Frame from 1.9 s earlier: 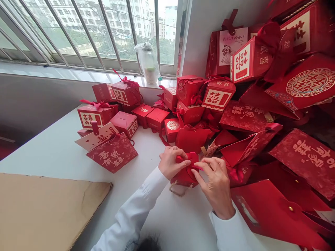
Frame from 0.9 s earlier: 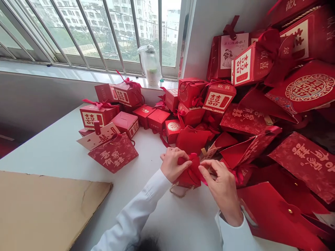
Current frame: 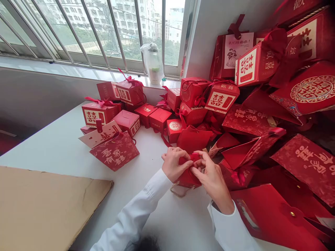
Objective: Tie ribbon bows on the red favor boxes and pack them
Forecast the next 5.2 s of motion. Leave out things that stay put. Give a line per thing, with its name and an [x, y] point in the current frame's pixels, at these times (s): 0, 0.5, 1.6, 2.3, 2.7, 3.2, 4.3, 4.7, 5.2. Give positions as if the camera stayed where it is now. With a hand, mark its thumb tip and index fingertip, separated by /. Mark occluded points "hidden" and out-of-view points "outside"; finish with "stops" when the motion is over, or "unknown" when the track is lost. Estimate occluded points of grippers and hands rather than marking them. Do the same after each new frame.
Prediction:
crimson satin ribbon: [194, 160] [191, 166] [188, 166] [194, 169] [194, 168] [193, 168] [189, 167] [189, 169] [194, 168]
left hand: [193, 162]/[190, 163] [188, 153]/[186, 154] [185, 148]/[180, 149] [193, 166]/[192, 166] [196, 170]/[194, 159] [191, 172]/[190, 169] [181, 163]/[175, 164] [173, 169]/[169, 173] [191, 168]/[190, 167]
right hand: [193, 166]/[192, 155] [197, 166]/[199, 155] [199, 163]/[203, 156] stops

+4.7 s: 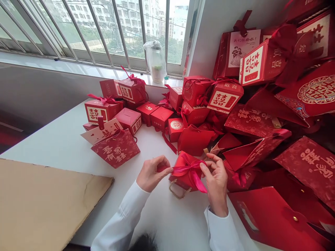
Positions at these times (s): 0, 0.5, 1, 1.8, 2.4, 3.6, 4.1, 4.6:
left hand: [173, 168]/[169, 171] [191, 167]/[191, 166] [186, 169]/[186, 170] [177, 169]/[181, 170] [188, 164]/[189, 168] [188, 180]/[203, 205] [198, 199]/[203, 204] [187, 210]/[184, 217]
right hand: [202, 162]/[207, 155] [201, 163]/[205, 157] [201, 163]/[206, 157] [202, 162]/[204, 157] [199, 165]/[204, 157] [196, 165]/[201, 160] [201, 165]/[205, 160] [197, 165]/[202, 161]

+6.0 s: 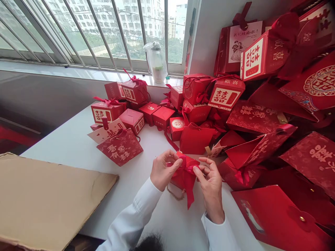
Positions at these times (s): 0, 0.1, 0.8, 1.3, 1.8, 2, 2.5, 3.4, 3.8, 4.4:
left hand: [183, 159]/[180, 163] [183, 158]/[179, 163] [181, 151]/[174, 148] [184, 153]/[182, 145] [182, 151]/[177, 145] [182, 152]/[177, 145] [193, 172]/[186, 144] [190, 180]/[188, 168] [192, 184]/[188, 169] [193, 184]/[185, 169]
right hand: [195, 166]/[199, 160] [194, 166]/[199, 160] [196, 161]/[202, 155] [195, 161]/[200, 155] [198, 161]/[203, 156] [198, 162]/[202, 156] [199, 161]/[203, 156] [199, 166]/[202, 159] [197, 163]/[198, 158] [203, 164]/[205, 155]

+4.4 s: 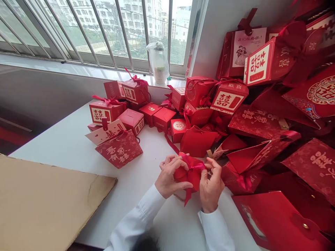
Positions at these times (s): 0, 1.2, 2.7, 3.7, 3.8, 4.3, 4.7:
left hand: [195, 188]/[187, 173] [179, 166]/[184, 163] [174, 170]/[183, 169] [177, 170]/[184, 171] [177, 170]/[184, 170] [178, 170]/[191, 158] [177, 170]/[186, 152]
right hand: [206, 167]/[208, 159] [203, 168]/[204, 162] [205, 167]/[201, 158] [205, 164]/[202, 160] [205, 164]/[202, 160] [199, 161]/[199, 158] [204, 163]/[200, 161]

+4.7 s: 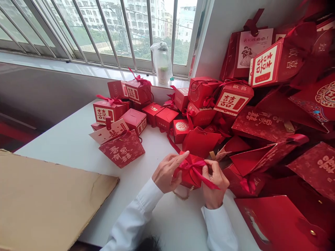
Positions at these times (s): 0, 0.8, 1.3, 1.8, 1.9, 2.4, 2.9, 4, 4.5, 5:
left hand: [180, 170]/[190, 153] [181, 161]/[185, 154] [180, 163]/[175, 167] [172, 170]/[179, 174] [170, 170]/[178, 175] [181, 178]/[182, 170] [187, 165]/[190, 169] [178, 155]/[176, 159] [183, 153]/[182, 157] [183, 151]/[181, 155]
right hand: [207, 165]/[203, 163] [208, 166]/[206, 161] [210, 166]/[205, 161] [209, 166]/[204, 161] [209, 166]/[204, 161] [204, 164]/[206, 159] [206, 164]/[209, 156] [205, 164]/[207, 156] [206, 165]/[203, 158] [204, 169]/[197, 163]

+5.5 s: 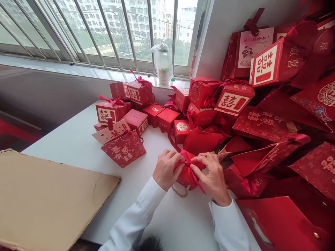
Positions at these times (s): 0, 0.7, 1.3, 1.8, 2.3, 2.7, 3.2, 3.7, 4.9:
crimson satin ribbon: [188, 162] [189, 164] [190, 164] [191, 165] [190, 165] [193, 165] [192, 166] [194, 167] [200, 164]
left hand: [183, 163]/[184, 164] [179, 161]/[179, 165] [177, 162]/[177, 164] [185, 164]/[185, 163] [173, 165]/[183, 165] [193, 179]/[197, 184] [195, 183]/[200, 187] [181, 162]/[192, 166] [193, 174]/[195, 180]
right hand: [193, 164]/[192, 162] [198, 164]/[197, 161] [201, 167]/[200, 159] [199, 166]/[199, 158] [204, 166]/[201, 158] [203, 166]/[198, 161] [205, 168]/[205, 156] [187, 179]/[192, 172] [209, 200]/[202, 204]

